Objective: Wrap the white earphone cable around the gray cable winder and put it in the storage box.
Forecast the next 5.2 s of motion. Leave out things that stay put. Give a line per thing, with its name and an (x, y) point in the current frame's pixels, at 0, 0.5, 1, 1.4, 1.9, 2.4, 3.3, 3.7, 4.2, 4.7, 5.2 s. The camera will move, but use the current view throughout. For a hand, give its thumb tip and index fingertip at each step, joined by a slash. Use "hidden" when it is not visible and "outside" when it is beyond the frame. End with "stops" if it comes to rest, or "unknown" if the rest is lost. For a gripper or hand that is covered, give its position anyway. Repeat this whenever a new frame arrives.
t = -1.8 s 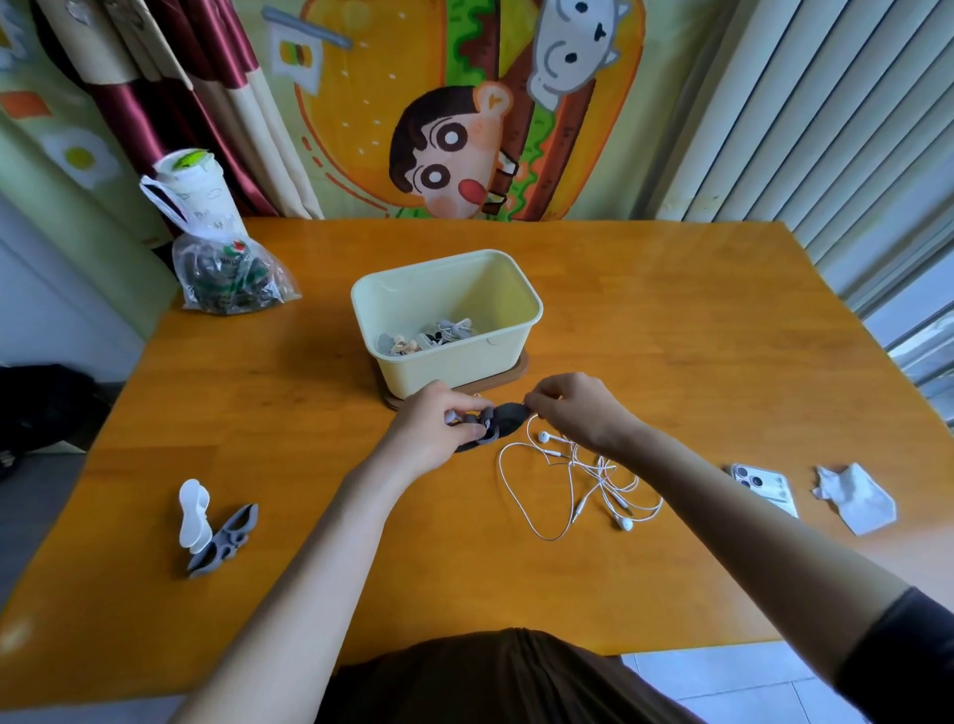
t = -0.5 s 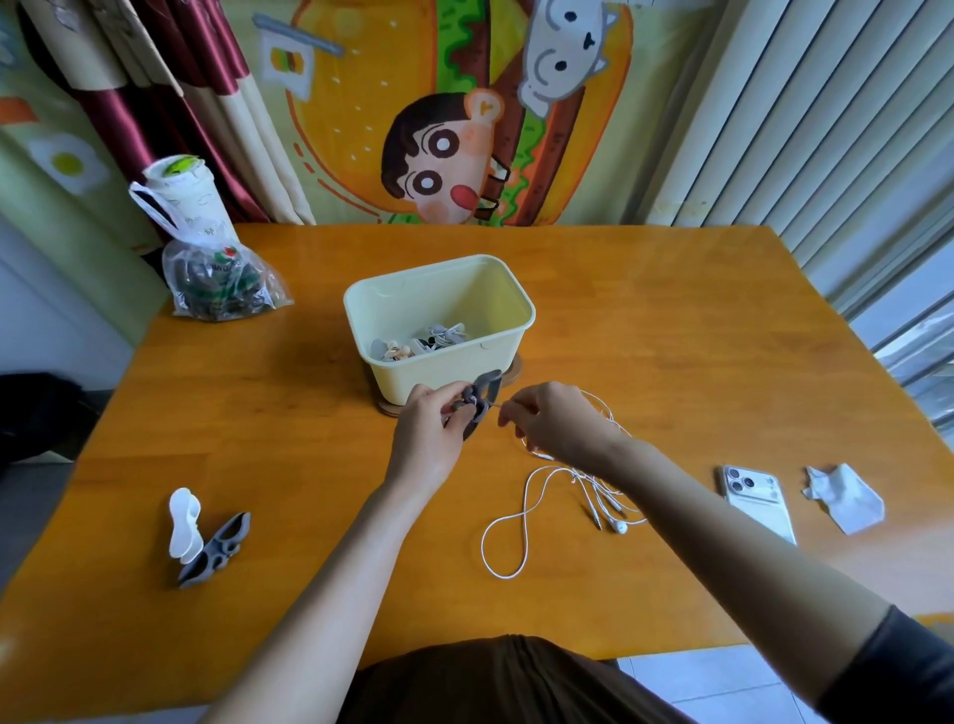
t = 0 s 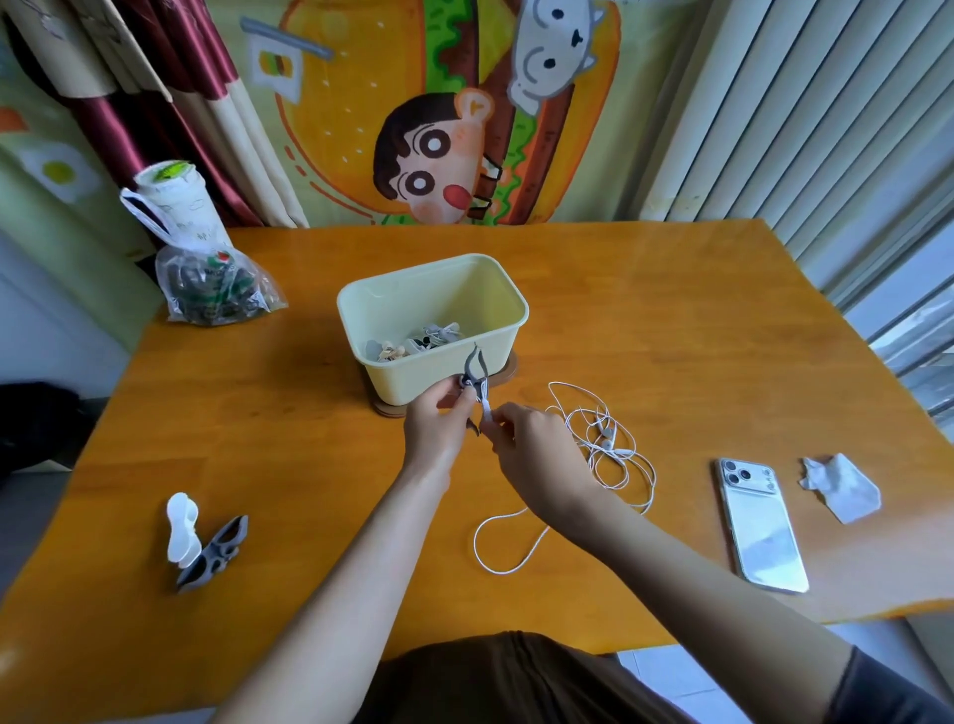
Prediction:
gray cable winder: (475, 384) (473, 373) (511, 439) (500, 441) (482, 412) (509, 394) (491, 448) (474, 428) (485, 409) (476, 469) (474, 414)
white earphones: (507, 515) (505, 515) (521, 512) (526, 511) (522, 512) (518, 514) (522, 479) (497, 458) (504, 454) (499, 457) (480, 435)
left hand: (470, 383)/(480, 376) (470, 373)/(481, 364) (506, 433)/(526, 418) (487, 436)/(497, 427) (467, 408)/(475, 399) (503, 384)/(521, 382) (476, 440)/(491, 424) (466, 414)/(487, 416) (483, 407)/(498, 399) (471, 454)/(482, 444) (473, 412)/(484, 411)
right hand: (485, 414)/(487, 427) (483, 410)/(481, 424) (546, 409)/(542, 421) (533, 415)/(540, 426) (511, 411)/(508, 422) (522, 421)/(510, 437) (541, 408)/(534, 431) (504, 436)/(494, 454) (515, 444)/(509, 456) (519, 437)/(529, 441) (489, 465)/(490, 467)

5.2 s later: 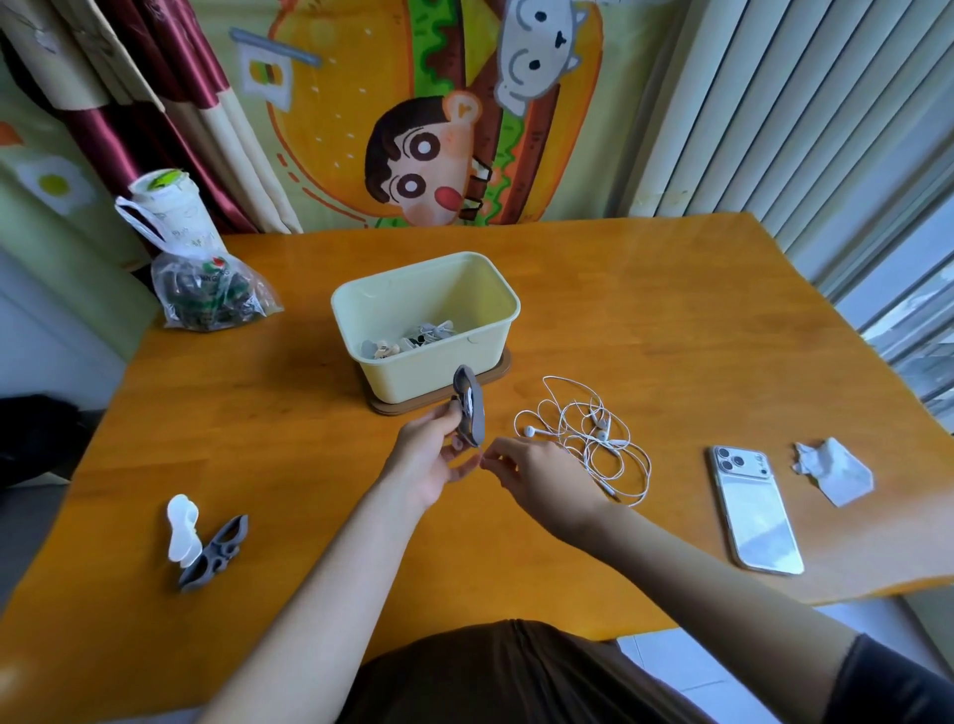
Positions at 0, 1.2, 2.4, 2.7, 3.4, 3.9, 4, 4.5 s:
gray cable winder: (468, 406) (465, 417) (484, 442) (489, 440) (488, 440) (464, 385) stops
white earphones: (474, 425) (468, 418) (487, 440) (492, 438) (493, 440) (465, 413) (463, 408) (476, 414)
left hand: (467, 404)/(478, 403) (456, 405)/(474, 403) (480, 436)/(490, 429) (486, 434)/(496, 423) (492, 426)/(494, 416) (464, 375)/(469, 384) (460, 377)/(464, 388) (463, 379)/(472, 384)
right hand: (483, 454)/(485, 457) (474, 425)/(479, 436) (516, 402)/(520, 415) (516, 391)/(523, 406) (513, 397)/(519, 408) (469, 427)/(468, 430) (473, 430)/(472, 428) (494, 434)/(494, 435)

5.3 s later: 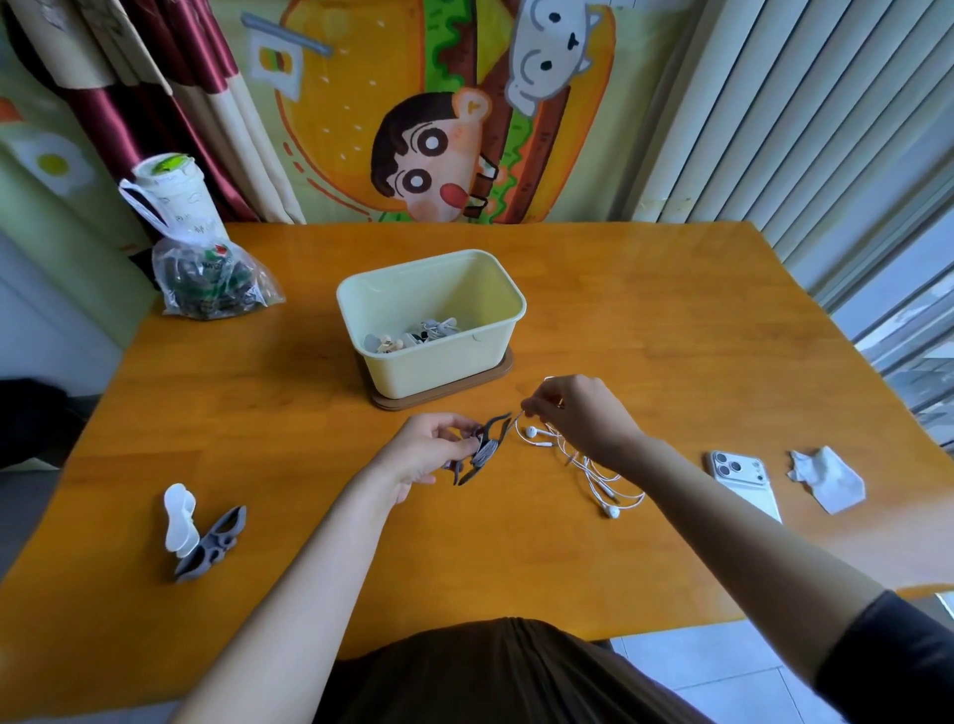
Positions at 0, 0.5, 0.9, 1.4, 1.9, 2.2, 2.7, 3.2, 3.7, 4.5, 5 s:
gray cable winder: (483, 448) (490, 447) (481, 426) (493, 394) (489, 442) (491, 442) (498, 439) (500, 441) (492, 443) (500, 436) (499, 405)
white earphones: (487, 446) (493, 447) (484, 427) (494, 400) (492, 444) (494, 442) (501, 439) (503, 442) (497, 441) (488, 425) (492, 390)
left hand: (486, 441)/(488, 429) (490, 442)/(495, 428) (477, 412)/(479, 405) (489, 391)/(504, 386) (488, 425)/(496, 421) (487, 427)/(497, 420) (495, 424)/(502, 416) (495, 429)/(501, 421) (491, 421)/(495, 419) (517, 423)/(503, 405) (501, 398)/(494, 373)
right hand: (523, 398)/(530, 415) (523, 388)/(528, 403) (494, 406)/(504, 421) (507, 433)/(503, 448) (522, 402)/(527, 417) (522, 399)/(529, 413) (533, 390)/(539, 405) (535, 387)/(540, 405) (510, 401)/(518, 418) (506, 410)/(503, 414) (517, 383)/(513, 384)

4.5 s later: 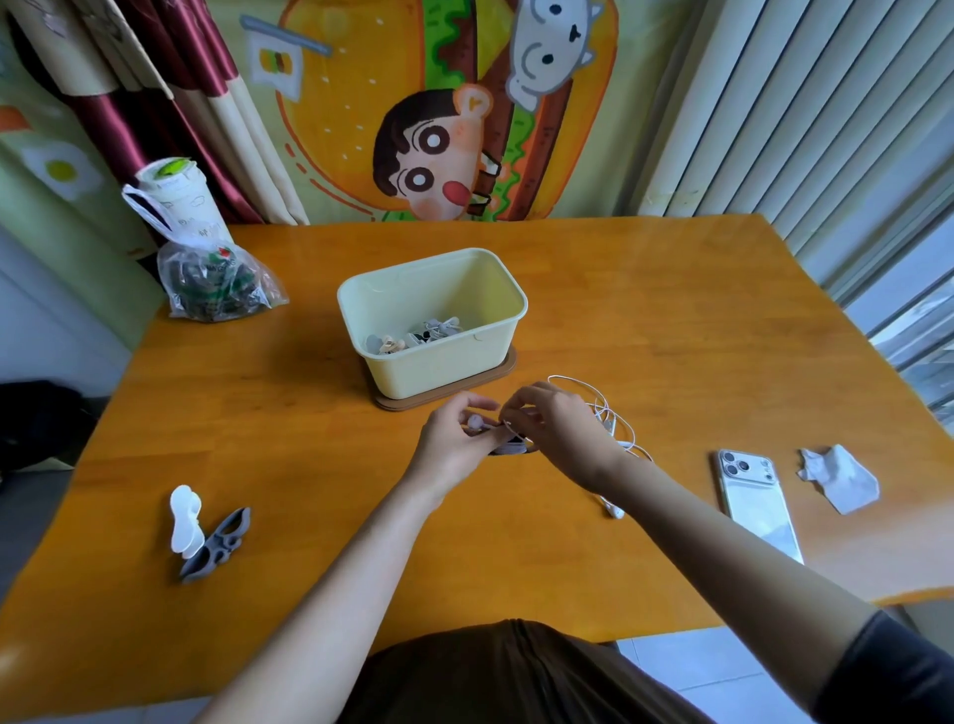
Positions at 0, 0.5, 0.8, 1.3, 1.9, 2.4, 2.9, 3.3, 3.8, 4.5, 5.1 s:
gray cable winder: (499, 437) (498, 407) (495, 408) (494, 399) (493, 396) (492, 396) (486, 384) (482, 384) (464, 383) (438, 305) (419, 323)
white earphones: (487, 427) (491, 392) (489, 392) (487, 381) (488, 378) (489, 377) (482, 366) (480, 368) (455, 369) (428, 302) (411, 317)
left hand: (517, 425)/(502, 407) (500, 399)/(494, 374) (502, 404)/(490, 381) (493, 398)/(492, 367) (488, 389)/(490, 359) (487, 386)/(499, 366) (482, 381)/(485, 350) (478, 382)/(481, 351) (458, 379)/(459, 365) (396, 355)/(396, 354) (392, 361)/(395, 353)
right hand: (506, 411)/(503, 415) (516, 384)/(512, 385) (512, 389)/(507, 388) (507, 381)/(514, 378) (501, 375)/(509, 372) (507, 376)/(506, 377) (497, 364)/(503, 365) (492, 368)/(495, 365) (461, 401)/(474, 375) (439, 316)/(444, 300) (431, 318)/(430, 321)

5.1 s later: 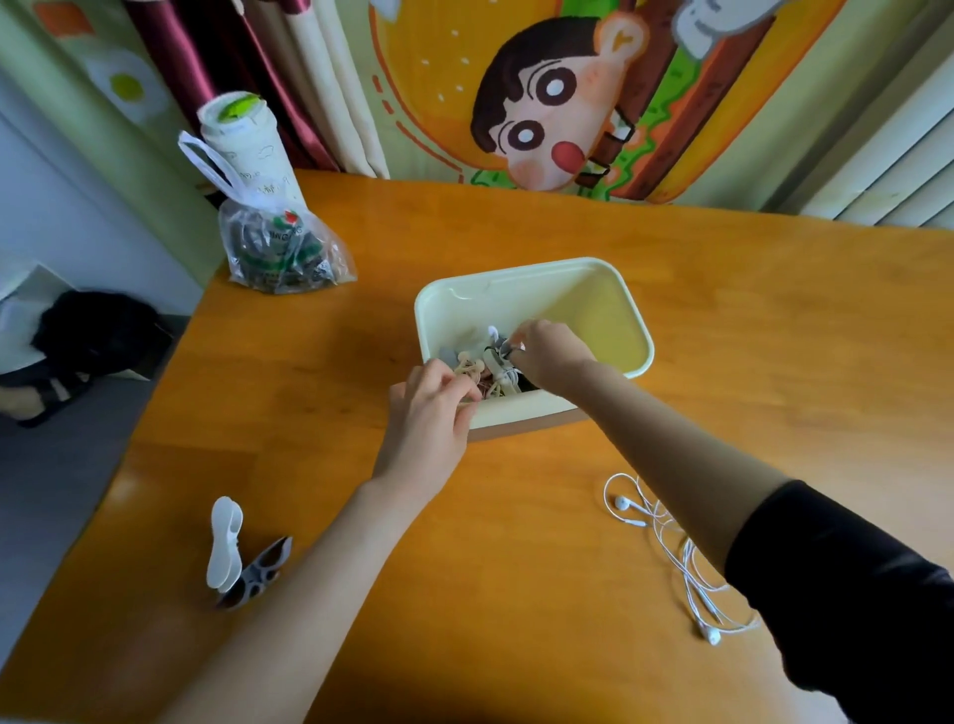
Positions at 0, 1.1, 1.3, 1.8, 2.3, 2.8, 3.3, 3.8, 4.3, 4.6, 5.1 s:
tangled white earphones: (675, 545) (675, 545) (707, 528) (606, 574) (580, 579) (589, 604) (610, 583) (575, 591) (602, 572) (582, 564) (633, 578)
left hand: (469, 409)/(475, 400) (453, 515)/(460, 495) (476, 516)/(479, 492) (570, 522)/(581, 537) (551, 520)/(550, 534) (569, 546)/(572, 526) (550, 465)/(564, 505) (694, 331)/(735, 383) (637, 463)/(658, 483) (579, 487)/(595, 517) (641, 521)/(628, 436)
right hand: (522, 347)/(518, 345) (621, 514)/(611, 482) (642, 542)/(653, 508) (569, 542)/(577, 542) (613, 543)/(613, 501) (571, 532)/(573, 530) (815, 311)/(807, 308) (560, 497)/(565, 456) (704, 385)/(679, 416) (792, 344)/(755, 368) (762, 344)/(729, 370)

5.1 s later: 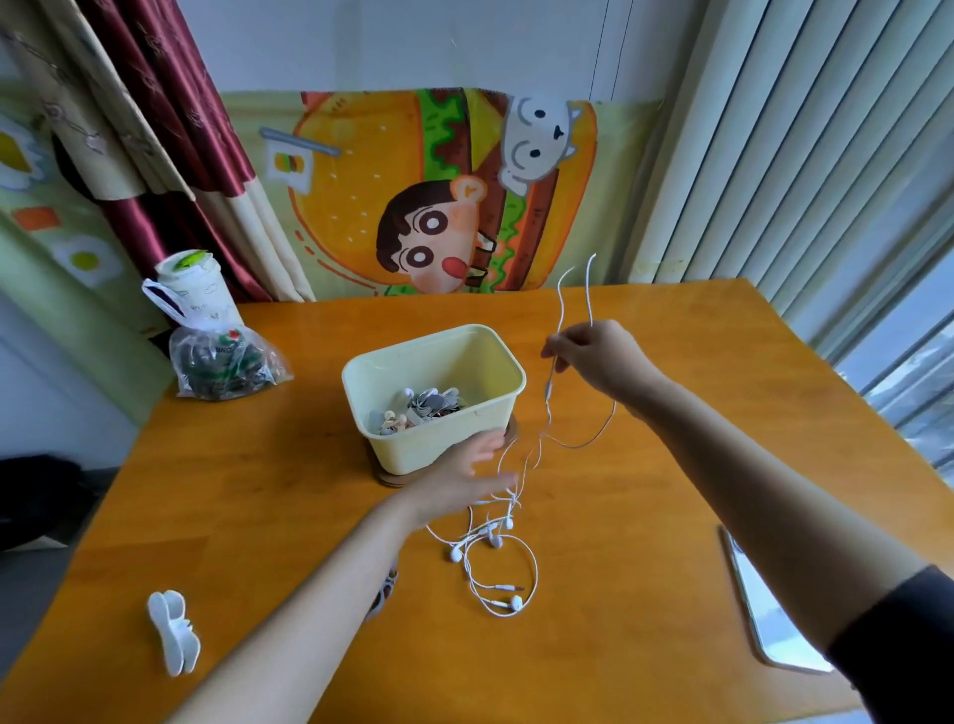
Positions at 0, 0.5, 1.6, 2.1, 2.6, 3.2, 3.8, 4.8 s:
tangled white earphones: (504, 493) (482, 519) (509, 472) (511, 471) (510, 465) (506, 479) (509, 478) (499, 516)
left hand: (520, 476)/(507, 427) (499, 400)/(517, 412) (497, 375)/(524, 391) (509, 371)/(525, 360) (504, 388)/(500, 401) (477, 398)/(478, 374) (450, 380)/(458, 375) (537, 425)/(510, 401)
right hand: (550, 332)/(541, 354) (579, 425)/(622, 408) (584, 331)/(580, 356) (508, 374)/(515, 397) (522, 366)/(530, 390) (515, 392)/(525, 415) (552, 375)/(551, 395) (533, 435)/(533, 438)

